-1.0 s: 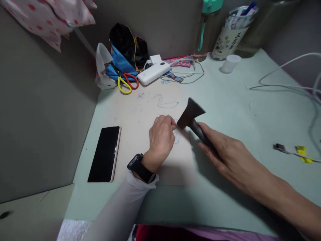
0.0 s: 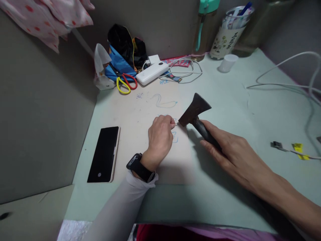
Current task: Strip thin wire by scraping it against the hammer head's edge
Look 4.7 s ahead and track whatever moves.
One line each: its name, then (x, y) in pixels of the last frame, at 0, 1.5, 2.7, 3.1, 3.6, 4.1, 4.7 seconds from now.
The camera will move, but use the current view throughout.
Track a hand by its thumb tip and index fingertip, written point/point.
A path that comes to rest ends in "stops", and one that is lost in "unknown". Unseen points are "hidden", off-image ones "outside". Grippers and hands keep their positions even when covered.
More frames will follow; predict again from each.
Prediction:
dark hammer with wedge head and black handle: (197, 123) (194, 125) (204, 113) (204, 107) (204, 107) (204, 107) (206, 119)
short thin wire: (177, 125) (176, 126) (185, 128) (184, 125) (180, 123) (178, 125) (177, 126)
left hand: (169, 124)/(173, 127) (168, 124)/(173, 127) (183, 122)/(182, 119) (181, 119)/(180, 123) (179, 121)/(178, 124) (171, 123)/(174, 126) (169, 124)/(172, 127)
right hand: (204, 140)/(196, 121) (200, 142)/(192, 123) (210, 127)/(210, 125) (192, 129)/(185, 121) (184, 123)/(184, 132) (204, 117)/(202, 116) (211, 129)/(214, 128)

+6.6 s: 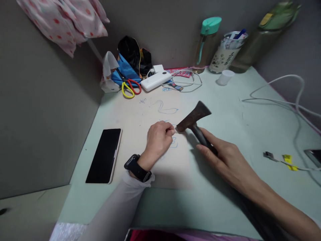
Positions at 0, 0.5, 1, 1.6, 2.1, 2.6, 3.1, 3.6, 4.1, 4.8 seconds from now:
dark hammer with wedge head and black handle: (195, 129) (198, 131) (195, 130) (197, 128) (196, 129) (193, 128) (199, 128) (193, 129) (195, 125) (204, 115)
short thin wire: (176, 130) (177, 130) (176, 129) (177, 128) (176, 128) (175, 126) (178, 127) (175, 128) (176, 127) (178, 121)
left hand: (171, 131)/(175, 134) (170, 128)/(173, 133) (171, 128)/(173, 134) (171, 128)/(172, 133) (171, 128)/(172, 133) (171, 129)/(172, 133) (171, 128)/(172, 134) (171, 128)/(170, 133) (170, 127)/(170, 133) (174, 124)/(174, 131)
right hand: (200, 144)/(196, 128) (202, 147)/(198, 129) (201, 146)/(196, 128) (201, 145)/(195, 127) (202, 145)/(195, 128) (200, 145)/(194, 127) (205, 143)/(199, 127) (200, 144)/(193, 128) (199, 140)/(195, 125) (208, 124)/(205, 120)

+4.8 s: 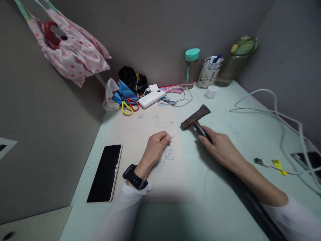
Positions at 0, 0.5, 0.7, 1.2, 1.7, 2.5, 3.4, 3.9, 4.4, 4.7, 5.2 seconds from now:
short thin wire: (173, 134) (181, 139) (184, 142) hidden hidden hidden (191, 150) (192, 151) (194, 155) (196, 155) (199, 157)
left hand: (169, 137)/(170, 144) (176, 140)/(176, 147) (181, 144)/(182, 150) (182, 149)/(182, 154) (183, 147)/(180, 154) (183, 146)/(179, 153) (193, 149)/(192, 158) (193, 149)/(191, 159) (194, 152)/(187, 162) (196, 153)/(191, 155) (195, 149)/(193, 151)
right hand: (201, 136)/(199, 131) (197, 139)/(195, 134) (189, 147)/(183, 146) (190, 150)/(186, 156) (187, 149)/(190, 158) (190, 148)/(190, 157) (194, 149)/(196, 160) (194, 150)/(196, 162) (200, 156)/(197, 169) (199, 157)/(199, 173) (203, 149)/(207, 166)

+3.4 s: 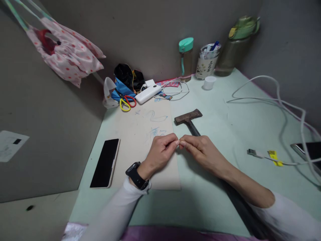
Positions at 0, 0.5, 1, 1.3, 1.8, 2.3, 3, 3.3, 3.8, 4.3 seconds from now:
short thin wire: (179, 143) (178, 143) (177, 146) (177, 146) (180, 148) (180, 143) (168, 141) (168, 140) (167, 138) hidden
left hand: (180, 141)/(179, 150) (179, 141)/(178, 151) (177, 143)/(172, 153) (177, 144)/(174, 146) (177, 140)/(176, 142) (181, 145)/(180, 147) (163, 139)/(166, 142) (163, 138)/(165, 141) (162, 137)/(164, 139) (170, 141)/(169, 139)
right hand: (180, 141)/(183, 151) (180, 142)/(182, 153) (181, 147)/(179, 159) (180, 147)/(179, 162) (185, 140)/(188, 156) (179, 140)/(182, 144) (171, 137)/(173, 141) (170, 136)/(173, 141) (169, 136)/(173, 140) (162, 160)/(154, 161)

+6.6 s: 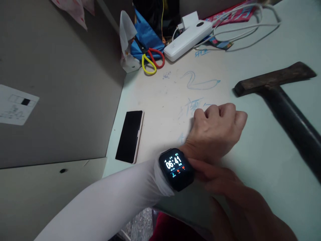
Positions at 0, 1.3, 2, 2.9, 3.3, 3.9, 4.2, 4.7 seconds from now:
dark hammer with wedge head and black handle: (276, 97) (276, 97) (276, 97) (276, 95) (282, 98) (260, 111) (270, 110) (261, 110)
short thin wire: hidden (225, 112) (227, 110) (222, 112) (220, 111) (217, 110) stops
left hand: (225, 121)/(228, 118) (207, 114)/(211, 116) (207, 115)/(212, 118) (205, 116)/(211, 116) (206, 111)/(211, 115) (204, 111)/(210, 113) (200, 116)/(209, 113) (200, 115)/(211, 113)
right hand: (216, 200)/(205, 194) outside/(275, 195) (290, 118)/(289, 99) (286, 114)/(290, 108) (292, 108)/outside (269, 138)/(252, 106) (277, 136)/(260, 106) (271, 136)/(255, 105)

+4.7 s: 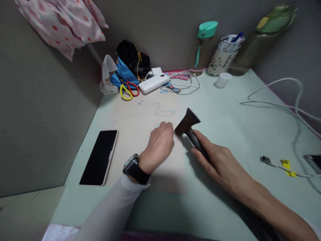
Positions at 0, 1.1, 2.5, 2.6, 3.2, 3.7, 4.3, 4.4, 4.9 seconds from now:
dark hammer with wedge head and black handle: (191, 133) (200, 133) (204, 130) (204, 130) (203, 130) (198, 131) (191, 131) (189, 131) (185, 130)
left hand: (164, 136)/(171, 134) (168, 133)/(171, 135) (170, 132)/(171, 134) (170, 131)/(170, 133) stops
right hand: (195, 148)/(190, 130) (200, 144)/(198, 131) (202, 142)/(202, 130) (202, 142)/(202, 130) (202, 143)/(202, 130) (197, 145)/(198, 131) (193, 145)/(191, 130) (191, 145)/(188, 130) (188, 145)/(183, 130)

